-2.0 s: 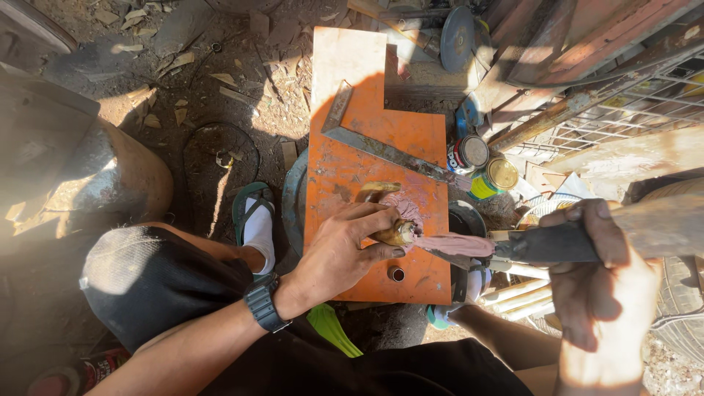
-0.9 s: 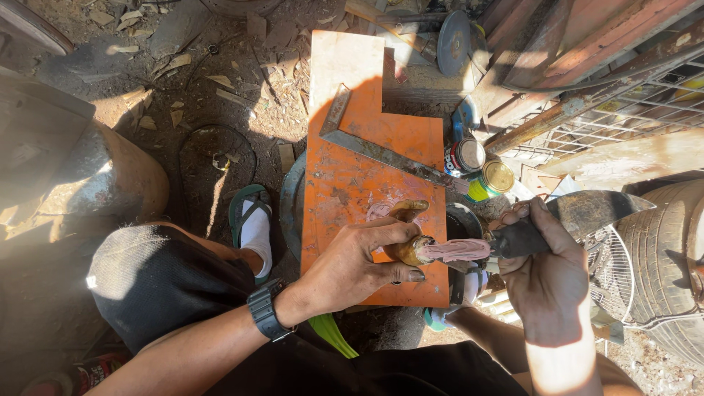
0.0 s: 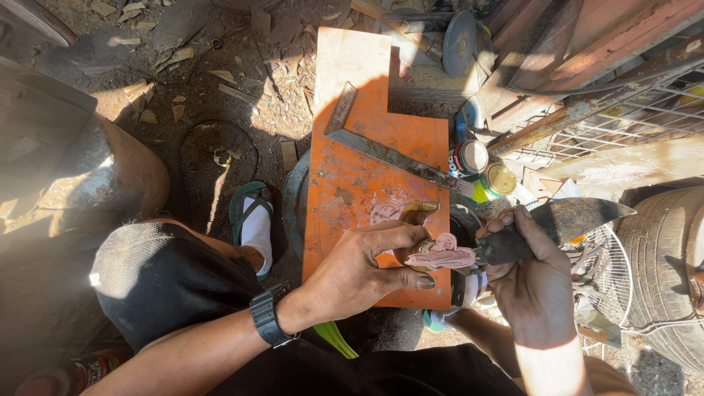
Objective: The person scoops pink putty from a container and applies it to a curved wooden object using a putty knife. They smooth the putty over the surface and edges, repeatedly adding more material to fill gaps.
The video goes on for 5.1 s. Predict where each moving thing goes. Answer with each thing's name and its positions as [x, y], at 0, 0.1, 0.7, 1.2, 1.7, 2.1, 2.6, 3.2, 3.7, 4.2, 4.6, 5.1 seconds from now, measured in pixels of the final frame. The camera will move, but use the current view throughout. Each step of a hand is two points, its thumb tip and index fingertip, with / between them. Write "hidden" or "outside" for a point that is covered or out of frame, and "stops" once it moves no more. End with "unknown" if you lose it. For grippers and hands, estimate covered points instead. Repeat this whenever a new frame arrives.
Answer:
curved wooden handle: [411, 238] [411, 238] [390, 216] [397, 231] [394, 233] [388, 239] [391, 251] [404, 270] [412, 272] [396, 254] [401, 256] [393, 259]
large steel knife blade: [536, 232] [536, 232] [592, 226] [626, 236] [631, 248] [614, 247] [587, 240] [607, 233] [602, 227] [652, 256] [648, 241] [629, 252]
left hand: [423, 285]/[435, 250] [423, 286]/[430, 246] [408, 253]/[405, 223] [407, 275]/[414, 231] [405, 270]/[412, 234] [407, 277]/[414, 245] [411, 285]/[416, 253] [444, 302]/[428, 271] [445, 304]/[431, 264] [421, 292]/[416, 262] [425, 290]/[418, 256] [443, 294]/[422, 264]
right hand: [527, 215]/[515, 218] [527, 219]/[514, 219] [568, 212]/[560, 209] [610, 211]/[586, 218] [611, 228]/[625, 209] [570, 225]/[566, 222] [529, 222]/[528, 217] [622, 212]/[592, 244] [614, 192]/[589, 224] outside/[678, 252] [685, 209]/[625, 231] [579, 228]/[537, 246]

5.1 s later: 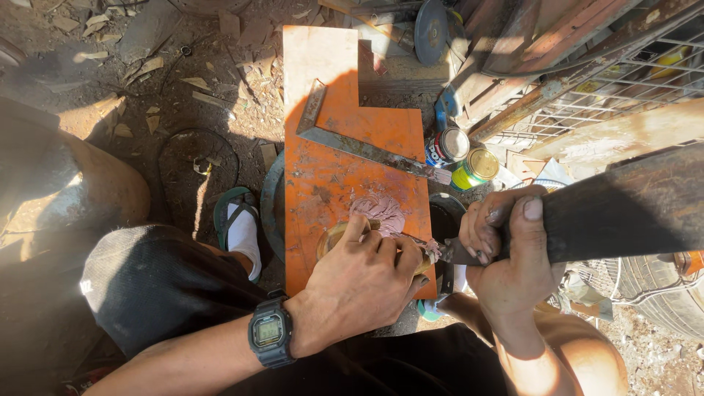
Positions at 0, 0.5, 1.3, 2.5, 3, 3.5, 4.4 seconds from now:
curved wooden handle: [368, 251] [364, 251] [360, 220] [373, 242] [367, 232] stops
large steel knife blade: [583, 222] [584, 233] [617, 229] [587, 214] [590, 204] [590, 200] [602, 206]
left hand: [419, 281]/[398, 253] [413, 278]/[393, 252] [383, 249]/[377, 220] [392, 272]/[395, 245] [389, 259]/[384, 235] [380, 258]/[382, 219] [378, 264]/[383, 225]
right hand: [535, 203]/[499, 225] [551, 216]/[513, 236] [668, 197]/[609, 225] [595, 184]/[564, 216] [621, 177]/[582, 209] [618, 171]/[582, 196] [634, 175]/[601, 193]

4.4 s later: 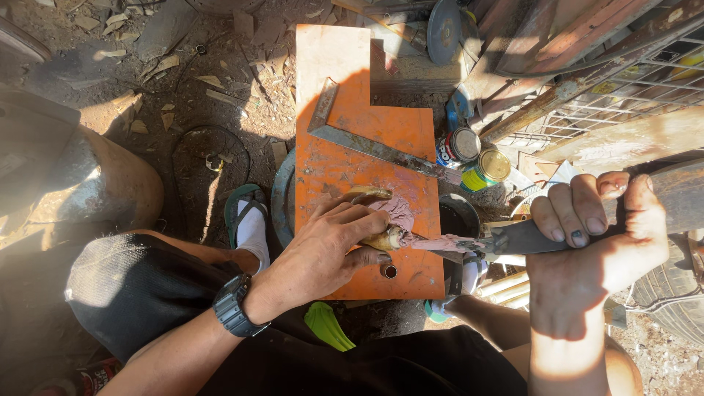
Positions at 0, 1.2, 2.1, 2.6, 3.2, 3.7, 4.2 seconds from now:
curved wooden handle: [372, 229] [416, 251] [352, 201] [336, 193] [317, 186] [323, 187] [318, 182]
large steel knife blade: [616, 213] [547, 209] [589, 208] [441, 120] [324, 145] [315, 146] [315, 159]
left hand: [384, 266]/[389, 226] [423, 289]/[442, 251] [371, 233]/[372, 203] [356, 231]/[350, 187] [345, 223]/[332, 169] [346, 223]/[334, 171] [340, 220]/[332, 176]
right hand: [651, 181]/[616, 200] [560, 180]/[556, 191] [598, 180]/[583, 200] [448, 174]/[467, 164] [344, 191]/[357, 138] [333, 179]/[342, 131] [329, 187]/[337, 161]

